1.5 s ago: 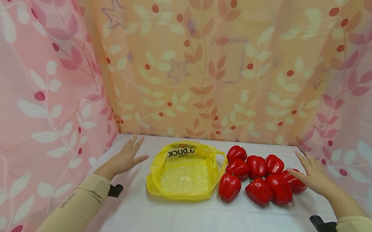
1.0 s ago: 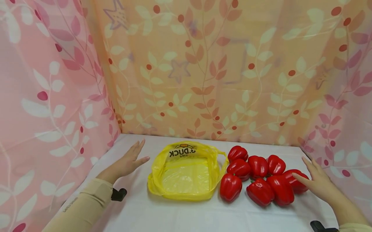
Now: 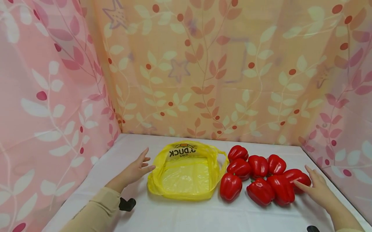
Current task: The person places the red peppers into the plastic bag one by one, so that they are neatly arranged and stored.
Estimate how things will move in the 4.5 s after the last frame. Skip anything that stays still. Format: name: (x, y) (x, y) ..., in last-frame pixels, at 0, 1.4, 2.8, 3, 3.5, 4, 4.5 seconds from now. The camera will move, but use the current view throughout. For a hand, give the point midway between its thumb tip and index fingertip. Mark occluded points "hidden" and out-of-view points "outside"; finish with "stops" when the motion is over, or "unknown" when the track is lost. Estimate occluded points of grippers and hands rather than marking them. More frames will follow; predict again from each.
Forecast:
left hand: (151, 158) (157, 171) stops

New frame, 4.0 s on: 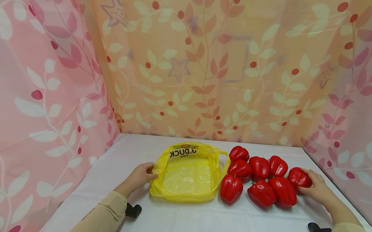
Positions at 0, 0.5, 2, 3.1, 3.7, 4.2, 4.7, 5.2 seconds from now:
red bell pepper: (299, 180) (300, 179) (303, 173) (268, 148) (249, 143) (232, 145) (218, 148) (205, 150)

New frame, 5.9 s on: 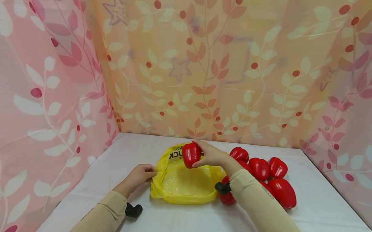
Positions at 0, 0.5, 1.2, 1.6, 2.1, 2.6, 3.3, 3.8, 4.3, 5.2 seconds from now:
red bell pepper: (191, 155) (183, 159) (177, 163) (177, 163) stops
right hand: (191, 154) (183, 158) (176, 161) (176, 161) (175, 162) (175, 161) (178, 161) (183, 157) (191, 155) (214, 150)

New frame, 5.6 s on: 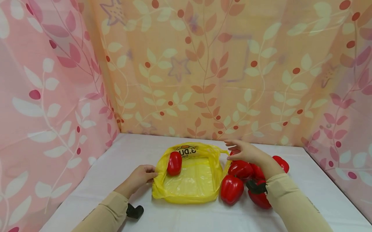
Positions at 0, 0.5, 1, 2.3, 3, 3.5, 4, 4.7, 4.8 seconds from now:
right hand: (225, 151) (241, 153) (259, 159) (283, 178) (285, 187) (287, 189) stops

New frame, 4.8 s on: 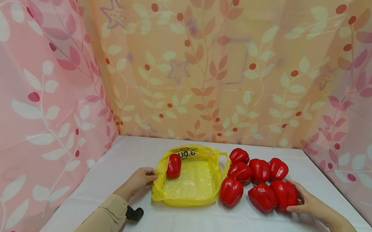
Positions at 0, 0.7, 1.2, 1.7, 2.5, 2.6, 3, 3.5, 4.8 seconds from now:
red bell pepper: (284, 195) (285, 195) (288, 190) (289, 181) (275, 161) (272, 159) (260, 154) (243, 151) (202, 152)
right hand: (288, 194) (288, 194) (293, 190) (293, 180) (280, 159) (278, 157) (265, 153) (245, 149) (203, 150)

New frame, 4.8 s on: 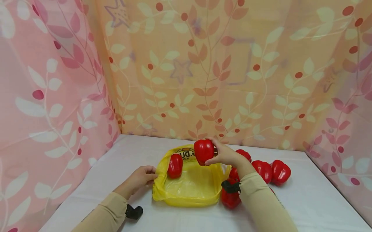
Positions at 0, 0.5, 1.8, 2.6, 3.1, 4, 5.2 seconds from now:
red bell pepper: (204, 152) (199, 154) (193, 160) (190, 163) (190, 162) stops
right hand: (205, 150) (199, 152) (193, 159) (190, 161) (190, 159) (195, 158) (221, 153)

